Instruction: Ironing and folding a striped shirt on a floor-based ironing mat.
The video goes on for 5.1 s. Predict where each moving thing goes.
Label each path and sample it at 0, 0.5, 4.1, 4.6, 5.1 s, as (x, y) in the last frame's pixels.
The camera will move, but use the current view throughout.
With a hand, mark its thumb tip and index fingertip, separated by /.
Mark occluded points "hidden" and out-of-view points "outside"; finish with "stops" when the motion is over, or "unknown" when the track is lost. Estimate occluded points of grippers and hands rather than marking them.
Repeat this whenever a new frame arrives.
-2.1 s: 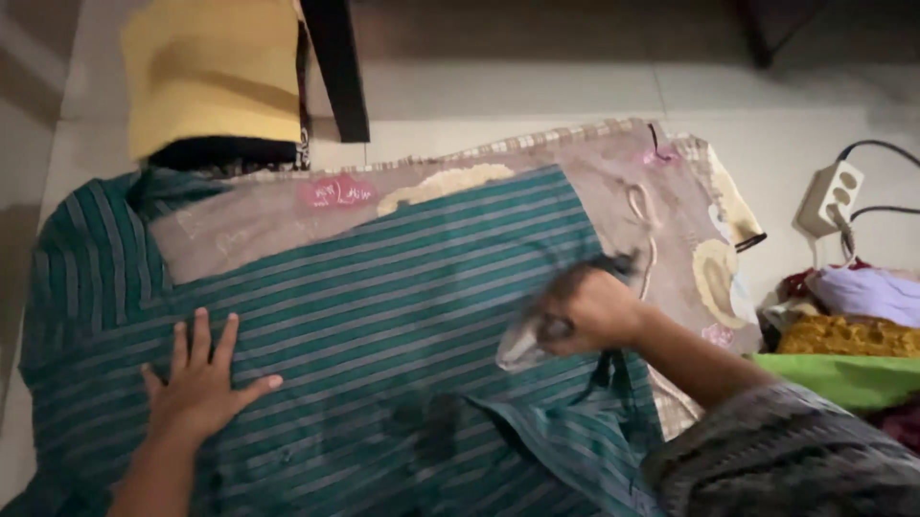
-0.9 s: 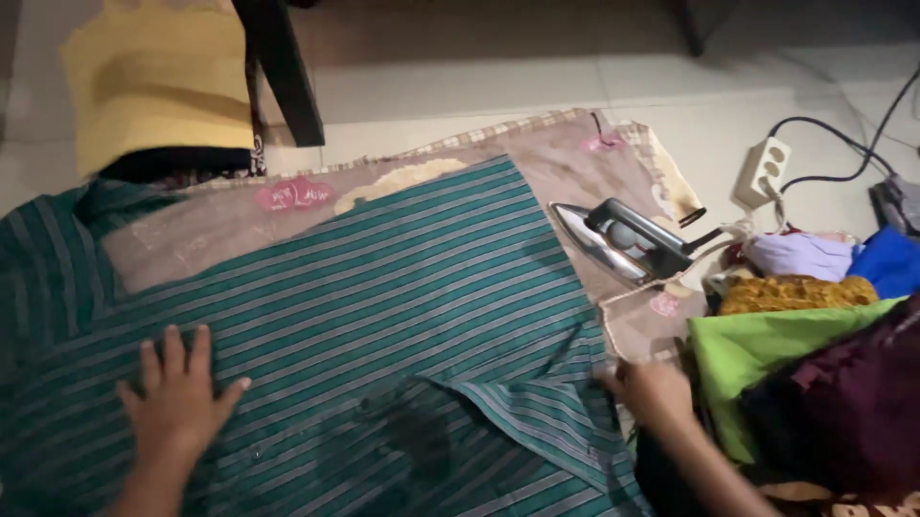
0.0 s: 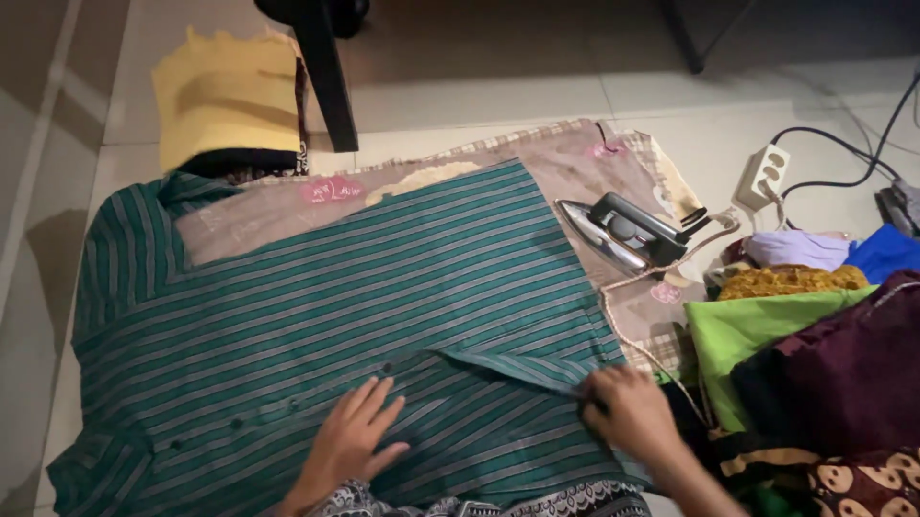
teal striped shirt: (352, 352) (346, 336) (334, 352) (327, 361) (339, 355)
clothes iron: (622, 234) (622, 234) hidden hidden (482, 277)
left hand: (404, 447)/(399, 398) (421, 426)/(408, 359) (87, 464)/(92, 457) (95, 473)/(90, 443) (95, 471)/(99, 435)
right hand: (586, 408)/(588, 382) (567, 294)/(574, 277) unknown

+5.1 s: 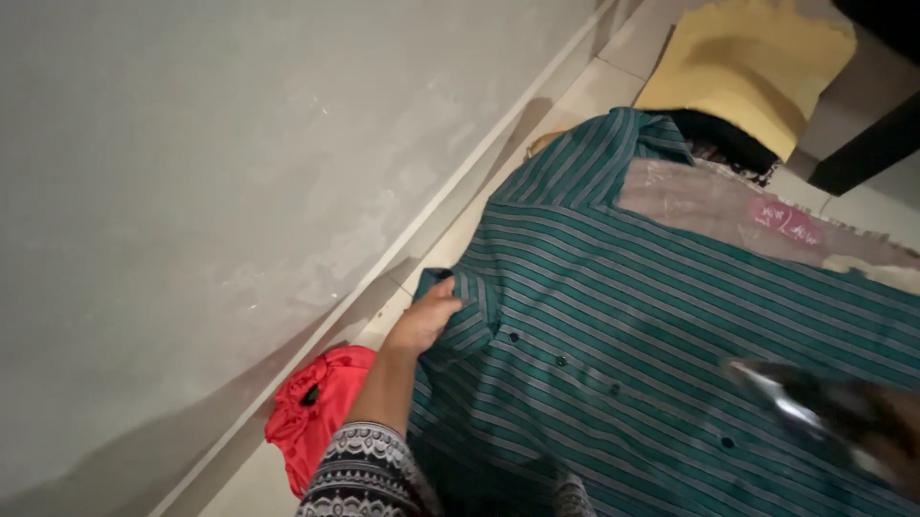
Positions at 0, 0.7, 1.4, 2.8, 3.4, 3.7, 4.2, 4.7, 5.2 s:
teal striped shirt: (676, 381) (679, 378) (669, 357) stops
clothes iron: (812, 414) (806, 399) (786, 378) (698, 374) (807, 320) outside (869, 431) outside outside
left hand: (465, 301)/(480, 279) (458, 317)/(451, 306) (587, 449)/(596, 378) (507, 471)/(502, 469) (637, 410)/(642, 351) (636, 406)/(644, 349) (625, 404)/(634, 350) (606, 400)/(619, 349) (561, 370)/(576, 338)
right hand: (834, 430)/(828, 387) (855, 421)/(849, 373) (794, 374)/(809, 369) (680, 368)/(706, 354) (801, 310)/(833, 312) outside (845, 437)/(879, 425) outside outside

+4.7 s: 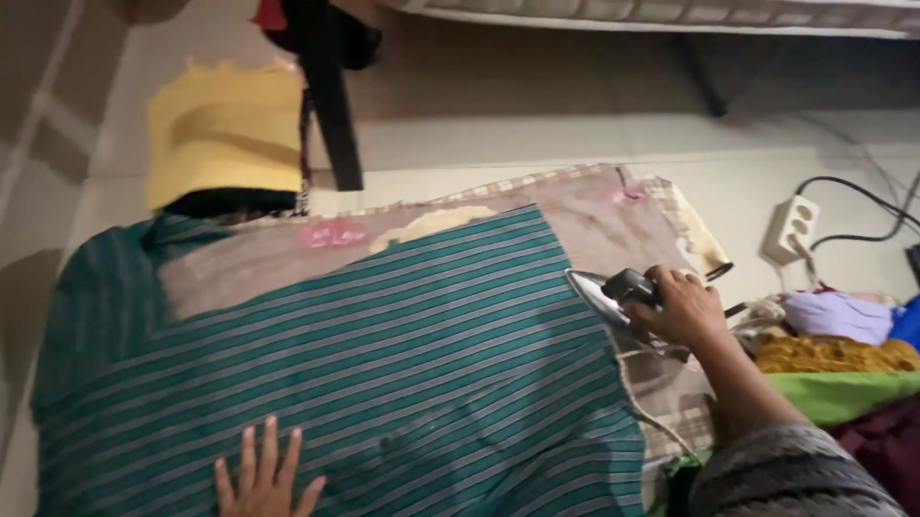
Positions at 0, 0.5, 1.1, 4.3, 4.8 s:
teal striped shirt: (338, 402) (338, 402) (338, 402) (373, 350) (363, 384)
clothes iron: (630, 306) (686, 257) (693, 246) stops
left hand: (324, 483)/(301, 431) (301, 472)/(291, 432) (329, 478)/(306, 426) outside outside
right hand: (630, 305)/(653, 276) (703, 255)/(714, 257) (605, 395)/(609, 365) unknown

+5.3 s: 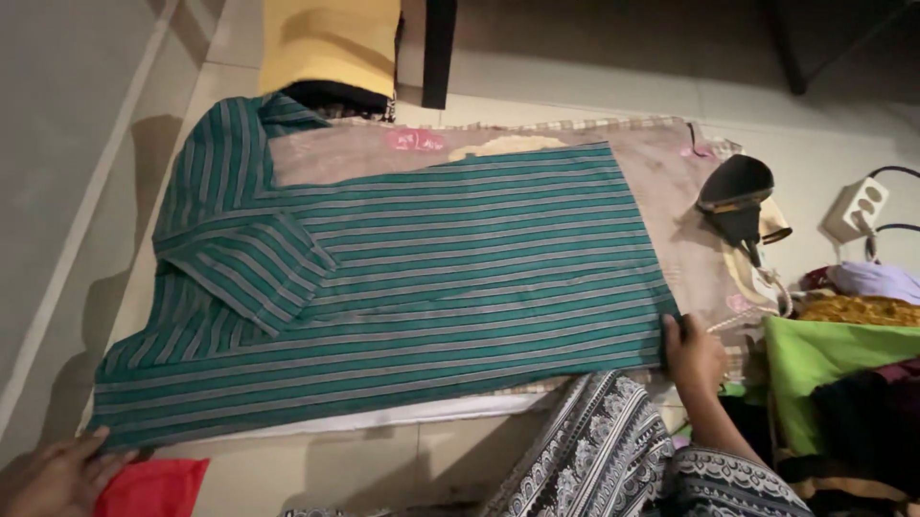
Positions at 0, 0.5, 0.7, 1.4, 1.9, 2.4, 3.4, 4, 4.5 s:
teal striped shirt: (402, 287) (396, 287) (402, 282) (415, 283) (383, 278) (365, 297) (389, 277) (371, 283) (390, 280)
left hand: (106, 425)/(117, 427) (106, 425)/(96, 430) (99, 432)/(82, 431) (127, 434)/(114, 431) (127, 434)/(123, 441) (123, 387)/(89, 389) (112, 381)/(109, 392) (144, 376)/(110, 366) (284, 374)/(248, 337)
right hand: (669, 316)/(683, 329) (665, 316)/(678, 321) (671, 306)/(685, 307) (550, 266)/(557, 252) (243, 324)/(253, 282) (199, 164)/(182, 156) (279, 295)/(289, 279) (286, 335)/(286, 315) (249, 233)/(264, 216)

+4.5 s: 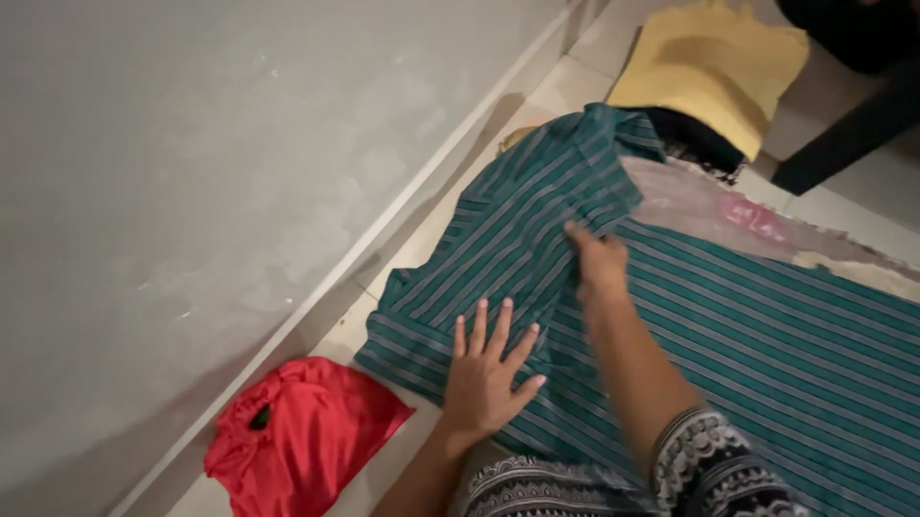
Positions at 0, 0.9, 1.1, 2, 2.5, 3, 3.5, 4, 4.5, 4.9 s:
teal striped shirt: (668, 352) (656, 339) (649, 342) (656, 361) (663, 364) (663, 360) (670, 353) (691, 358) (644, 355) (672, 373)
left hand: (541, 378)/(534, 327) (439, 296)/(455, 289) (442, 304)/(451, 291) (398, 291)/(403, 296) (395, 312)/(386, 309) (398, 311)/(375, 296) (404, 308)/(380, 290) (560, 311)/(560, 287) (576, 220)/(600, 206) (558, 190)/(564, 185)
right hand: (568, 229)/(580, 218) (662, 384)/(643, 373) (644, 413)/(657, 382) (644, 440)/(631, 402) (653, 441)/(647, 404) (542, 283)/(554, 290) (527, 335)/(537, 304) (622, 356)/(624, 352) (787, 307)/(797, 277) outside

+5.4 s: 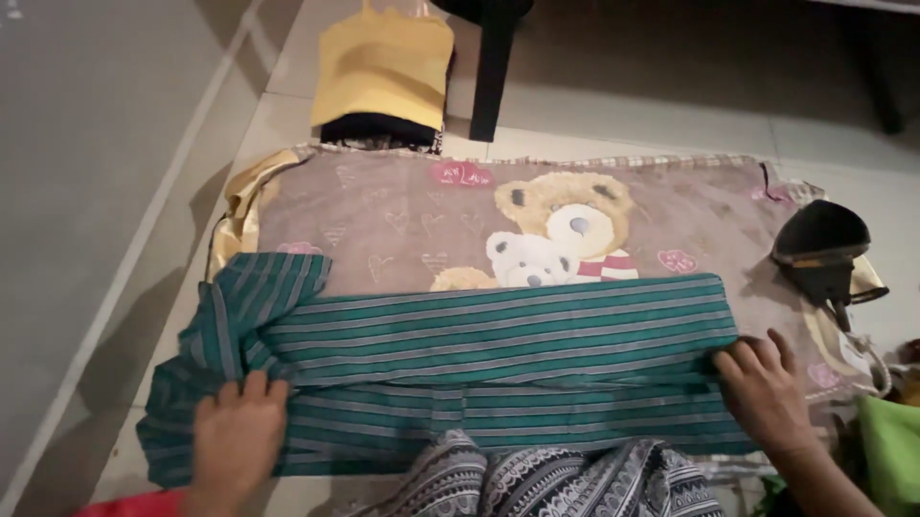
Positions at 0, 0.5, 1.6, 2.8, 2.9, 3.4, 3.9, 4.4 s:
teal striped shirt: (453, 373) (472, 370) (443, 384) (455, 374) (464, 381) (496, 362) (450, 455) (489, 396)
left hand: (271, 407)/(272, 399) (293, 414)/(294, 408) (160, 384)/(142, 381) (168, 482)/(138, 474) outside outside outside (289, 388)/(295, 379)
right hand: (725, 377)/(715, 357) (577, 351)/(553, 323) (504, 386)/(487, 335) (462, 346)/(446, 331) (424, 372)/(406, 349) (427, 432)/(390, 393) outside outside

